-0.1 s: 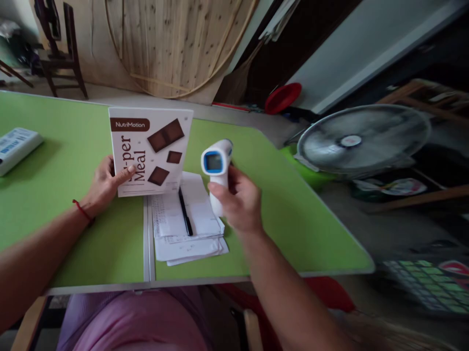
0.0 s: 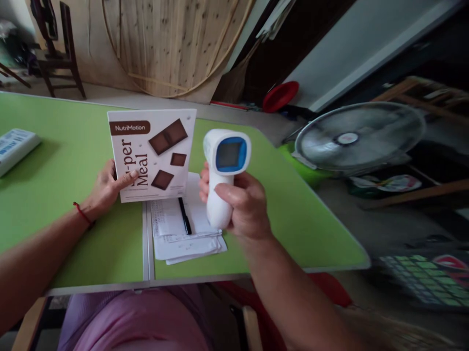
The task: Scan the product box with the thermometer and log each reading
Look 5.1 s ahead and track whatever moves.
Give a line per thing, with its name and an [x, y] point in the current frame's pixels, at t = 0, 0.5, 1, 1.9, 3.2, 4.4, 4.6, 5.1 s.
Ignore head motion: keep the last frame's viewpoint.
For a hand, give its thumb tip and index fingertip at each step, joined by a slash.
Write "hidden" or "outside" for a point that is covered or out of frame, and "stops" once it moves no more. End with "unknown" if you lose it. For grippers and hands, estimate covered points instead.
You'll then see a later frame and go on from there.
white and blue infrared thermometer: [224, 174] [179, 183] [177, 181] [177, 181] [207, 173] [197, 186] stops
black pen: [184, 214] [184, 214] [184, 214] [184, 214] [184, 214] [186, 210] [195, 212] [230, 228]
left hand: [136, 173]/[132, 162] [143, 179]/[141, 166] [143, 180]/[140, 163] [142, 179]/[142, 164] [141, 180]/[135, 159] [125, 163]/[94, 121] [142, 185]/[124, 154] [165, 250]/[175, 236]
right hand: [208, 187]/[201, 176] [167, 189]/[164, 187] [163, 185]/[160, 186] [161, 184]/[162, 188] [194, 177]/[186, 181] [180, 199]/[178, 193] [189, 196]/[178, 189] [203, 203]/[181, 208]

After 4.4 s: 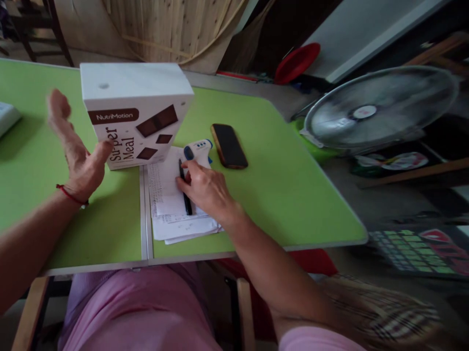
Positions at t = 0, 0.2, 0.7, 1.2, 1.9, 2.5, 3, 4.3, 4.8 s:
black pen: [185, 190] [194, 192] [230, 206] [212, 210] [210, 212] [211, 210] [210, 210] [218, 208] [214, 209]
left hand: [114, 137]/[71, 81] [134, 162]/[108, 120] [163, 230]/[173, 216] [156, 235]/[161, 221] [156, 237]/[164, 213] [155, 235]/[164, 214] [156, 237]/[163, 211] [158, 235]/[160, 217] [158, 234]/[160, 217]
right hand: [178, 178]/[177, 172] [189, 175]/[176, 167] [204, 181]/[179, 187] [168, 203]/[172, 209] [167, 204]/[171, 210] [169, 204]/[172, 208] [169, 205]/[173, 210] [175, 201]/[178, 208] [173, 204]/[178, 210]

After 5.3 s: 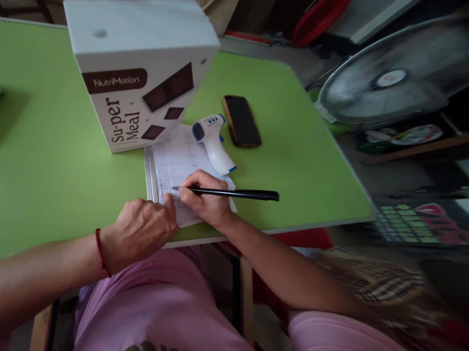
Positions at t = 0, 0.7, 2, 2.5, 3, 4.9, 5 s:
white NutriMotion Super Meal box: [141, 91] [141, 91] [141, 91] [138, 85] [148, 100] [147, 103] [143, 92]
white and blue infrared thermometer: [213, 140] [213, 140] [211, 138] [226, 121] [223, 104] hidden hidden
black pen: [226, 192] [223, 193] [184, 176] stops
right hand: [182, 187]/[185, 193] [179, 188]/[182, 194] [199, 149]/[214, 138] [214, 132]/[217, 127] [194, 127]/[171, 123] [194, 125]/[177, 130] [213, 114]/[197, 123]

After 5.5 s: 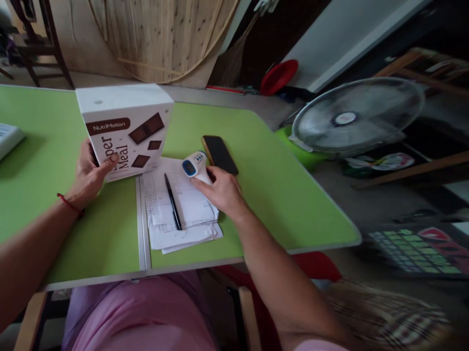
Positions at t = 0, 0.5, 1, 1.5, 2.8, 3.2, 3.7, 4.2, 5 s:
white and blue infrared thermometer: [199, 169] [197, 172] [192, 180] stops
black pen: [173, 202] [173, 202] [171, 192] [213, 206] [199, 224] stops
left hand: [120, 157]/[107, 139] [111, 151]/[83, 123] [143, 188]/[144, 181] [145, 197]/[149, 189] [155, 211]/[156, 197] stops
right hand: [191, 180]/[199, 173] [192, 180]/[199, 172] [171, 199]/[165, 188] [190, 200]/[186, 193] [166, 218]/[173, 224] [167, 218]/[173, 224] stops

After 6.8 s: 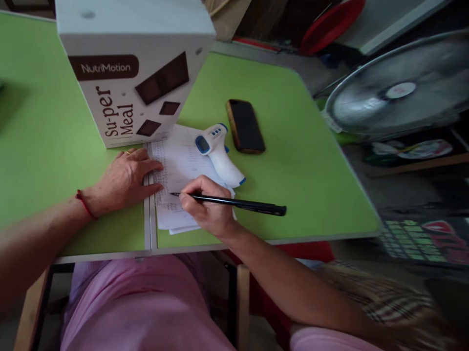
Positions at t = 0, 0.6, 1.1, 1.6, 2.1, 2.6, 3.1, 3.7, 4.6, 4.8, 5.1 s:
white NutriMotion Super Meal box: [136, 82] [136, 82] [136, 82] [131, 91] [148, 101] [151, 100] [151, 98] [151, 98] [149, 95] [135, 75] [133, 82]
white and blue infrared thermometer: [218, 152] [218, 152] [218, 152] [210, 144] [215, 120] [193, 124] [193, 123] [192, 122] [204, 119] [248, 120] [210, 142]
black pen: [229, 202] [222, 203] [195, 192] [179, 209] stops
left hand: [158, 185]/[160, 170] [157, 184]/[161, 170] [144, 149]/[142, 133] [131, 121]/[115, 93] [131, 119]/[123, 115] [134, 121]/[127, 115] [134, 118]/[127, 115] [135, 120]/[128, 118] [132, 122]/[125, 108] [126, 118]/[109, 93] [127, 121]/[104, 86]
right hand: [180, 194]/[187, 201] [176, 194]/[182, 201] [197, 164]/[179, 164] [199, 159]/[212, 155] [197, 130]/[179, 141] [174, 134]/[164, 142] [171, 133]/[163, 149] [171, 135]/[165, 150] [180, 137]/[169, 145] [216, 134]/[211, 143] [198, 153]/[207, 155]

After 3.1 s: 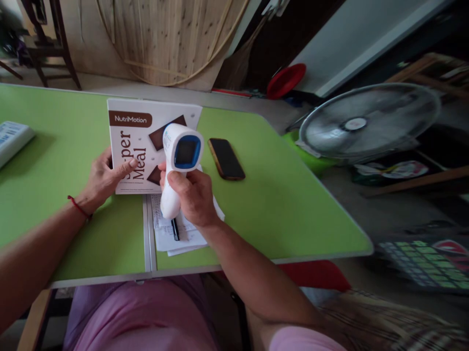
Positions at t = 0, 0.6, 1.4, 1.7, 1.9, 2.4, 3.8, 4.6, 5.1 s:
white NutriMotion Super Meal box: [152, 147] [152, 147] [150, 146] [141, 134] [139, 137] [144, 142] stops
white and blue infrared thermometer: [178, 167] [177, 167] [183, 167] [216, 163] [200, 174] [199, 185] stops
black pen: [175, 228] [175, 228] [175, 228] [175, 228] [175, 228] [174, 207] [203, 225] stops
left hand: [140, 160]/[134, 156] [140, 161]/[134, 158] [138, 163]/[133, 151] [134, 160]/[121, 142] [134, 161]/[118, 137] unknown
right hand: [165, 172]/[161, 181] [165, 173]/[162, 182] [171, 175]/[165, 179] [198, 171]/[198, 176] [192, 183]/[200, 184] [170, 204]/[169, 196] [176, 221]/[178, 221] [172, 223]/[175, 226] [174, 221]/[177, 226]

